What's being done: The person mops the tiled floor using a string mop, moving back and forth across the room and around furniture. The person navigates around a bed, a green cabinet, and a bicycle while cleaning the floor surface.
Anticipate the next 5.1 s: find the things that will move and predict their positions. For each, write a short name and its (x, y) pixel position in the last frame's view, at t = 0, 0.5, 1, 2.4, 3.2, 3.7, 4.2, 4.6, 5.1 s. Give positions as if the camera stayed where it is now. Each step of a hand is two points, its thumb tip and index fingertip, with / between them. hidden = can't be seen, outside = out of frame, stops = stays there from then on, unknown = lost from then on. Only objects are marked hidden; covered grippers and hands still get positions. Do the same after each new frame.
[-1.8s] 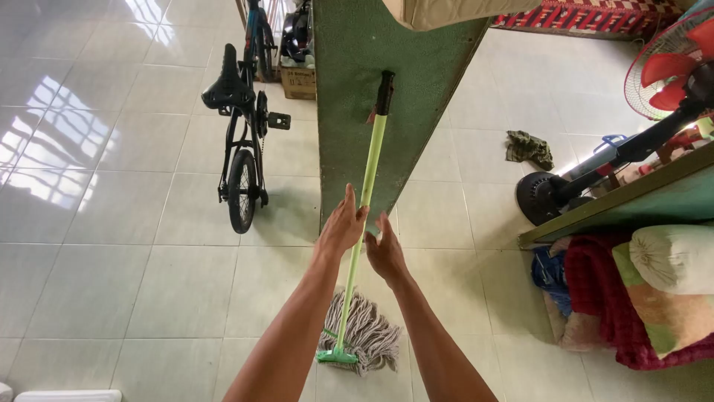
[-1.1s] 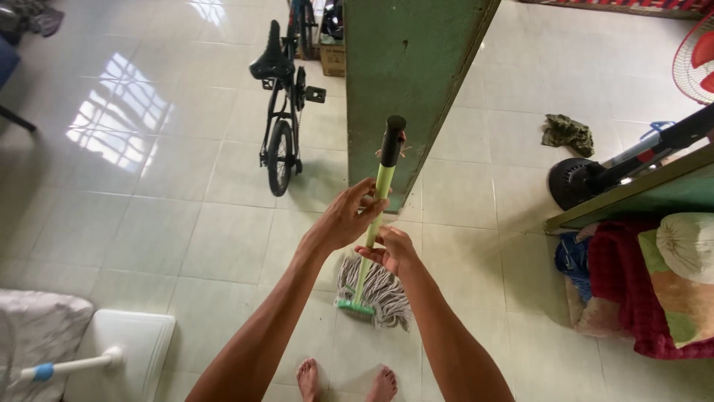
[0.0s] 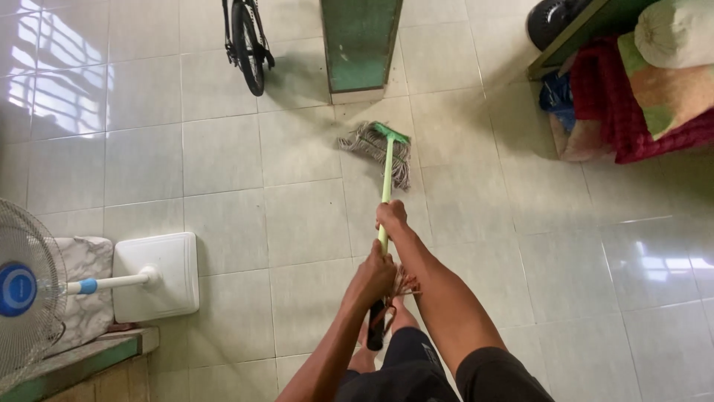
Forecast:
string mop with green handle: (386, 192) (446, 140) (453, 107) outside outside outside outside outside outside
left hand: (388, 255)/(385, 249) (431, 207)/(426, 197) (458, 156)/(455, 155) outside outside outside outside outside outside
right hand: (384, 206)/(381, 210) (436, 166)/(433, 172) (452, 122)/(453, 123) outside outside outside outside outside outside

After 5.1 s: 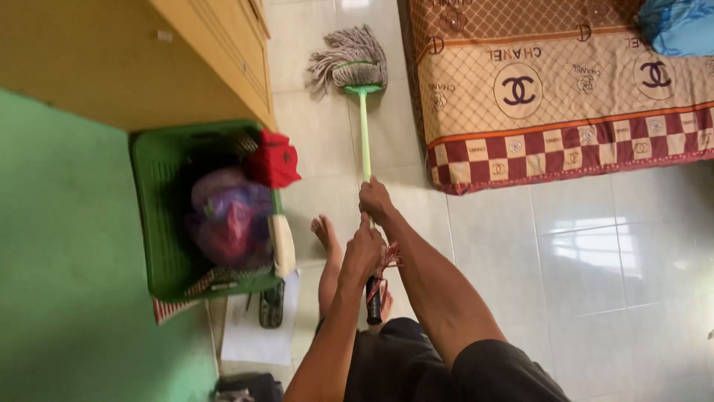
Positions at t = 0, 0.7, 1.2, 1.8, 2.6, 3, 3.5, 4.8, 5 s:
string mop with green handle: (366, 159) (323, 49) (392, 64) (332, 212) (451, 365) (508, 400) (540, 358) (636, 345) (589, 305)
left hand: (372, 229)/(365, 213) (348, 94)/(338, 96) (402, 109)/(389, 106) (332, 296)/(324, 271) outside outside outside (667, 394)/(639, 367) (604, 373)/(581, 341)
right hand: (361, 183)/(367, 179) (332, 82)/(336, 87) (384, 96)/(388, 97) (328, 225)/(337, 215) (421, 356)/(417, 341) (463, 386)/(461, 380) (489, 337)/(484, 330) (562, 312)/(559, 311) (523, 278)/(522, 280)

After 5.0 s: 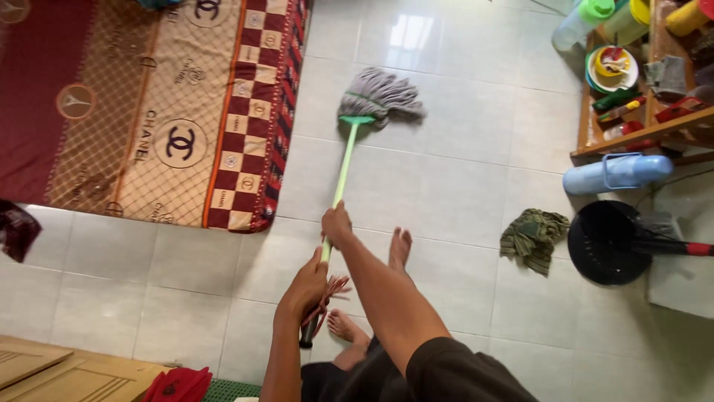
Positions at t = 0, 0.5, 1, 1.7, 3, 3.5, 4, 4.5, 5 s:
string mop with green handle: (341, 184) (386, 158) (462, 146) (350, 162) (371, 153) (435, 183) (424, 113) (406, 129) (381, 202)
left hand: (332, 262)/(329, 244) (393, 222)/(381, 210) (445, 196)/(438, 189) (354, 231)/(350, 221) (395, 208)/(389, 236) (429, 243)/(409, 253) (429, 159)/(419, 177) (421, 186)/(412, 195) (335, 271)/(331, 256)
right hand: (329, 210)/(340, 203) (376, 183)/(379, 181) (441, 172)/(446, 172) (343, 189)/(349, 184) (366, 177)/(365, 182) (421, 202)/(416, 209) (390, 164)/(401, 149) (381, 186)/(387, 180) (343, 240)/(363, 222)

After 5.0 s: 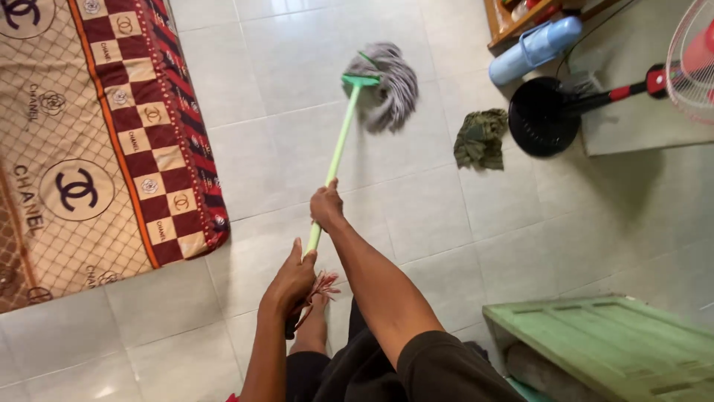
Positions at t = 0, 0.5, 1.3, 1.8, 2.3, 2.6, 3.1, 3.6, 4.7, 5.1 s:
string mop with green handle: (335, 163) (391, 178) (320, 224) (358, 219) (264, 215) (321, 274) (243, 268) (190, 278) (288, 275) (372, 288)
left hand: (321, 254)/(309, 240) (371, 293)/(361, 285) (338, 310)/(332, 304) (315, 300)/(317, 285) (190, 318)/(187, 306) (263, 353)/(266, 324) (92, 350)/(138, 343) (42, 377)/(24, 378) (204, 345)/(207, 338) (290, 333)/(294, 327)
right hand: (312, 217)/(324, 191) (369, 221)/(376, 207) (311, 235)/(310, 228) (344, 231)/(350, 228) (238, 235)/(256, 228) (281, 282)/(309, 268) (203, 271)/(230, 264) (175, 270)/(189, 267) (275, 273)/(288, 268) (334, 283)/(353, 278)

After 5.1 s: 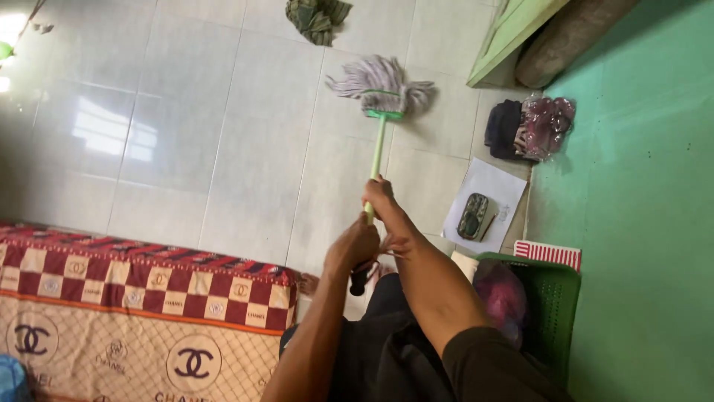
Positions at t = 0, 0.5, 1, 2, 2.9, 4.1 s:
string mop with green handle: (376, 164) (386, 60) (427, 57) (380, 202) (442, 183) (386, 10)
left hand: (367, 239)/(368, 237) (393, 118)/(383, 109) (428, 104)/(416, 98) (365, 268)/(361, 250) (449, 244)/(433, 229) (391, 43)/(381, 47)
right hand: (363, 198)/(370, 182) (381, 87)/(384, 88) (418, 83)/(418, 88) (369, 216)/(375, 211) (419, 210)/(421, 205) (377, 39)/(374, 49)

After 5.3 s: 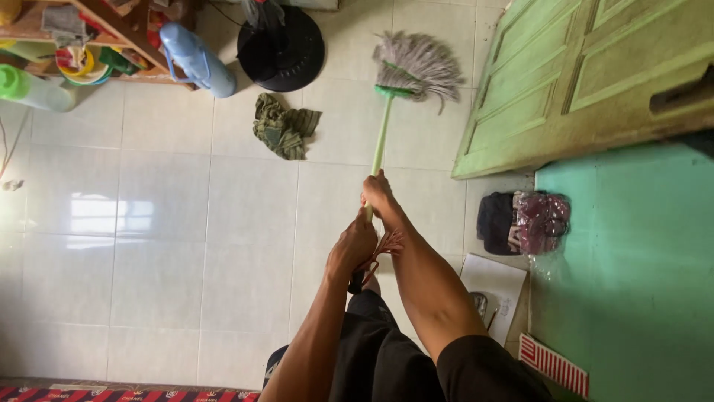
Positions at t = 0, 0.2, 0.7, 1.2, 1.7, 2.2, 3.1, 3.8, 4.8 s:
string mop with green handle: (377, 156) (348, 198) (384, 298) (378, 346) outside outside (356, 387) (368, 302) (370, 222)
left hand: (368, 229)/(365, 214) (355, 276)/(353, 256) (362, 375)/(363, 347) outside outside outside outside (354, 399)/(351, 378) (340, 295)/(342, 279)
right hand: (367, 186)/(374, 183) (345, 225)/(354, 214) (366, 323)/(382, 300) outside/(382, 363) outside outside (352, 389)/(367, 367) (353, 322)/(357, 314) (357, 246)/(366, 239)

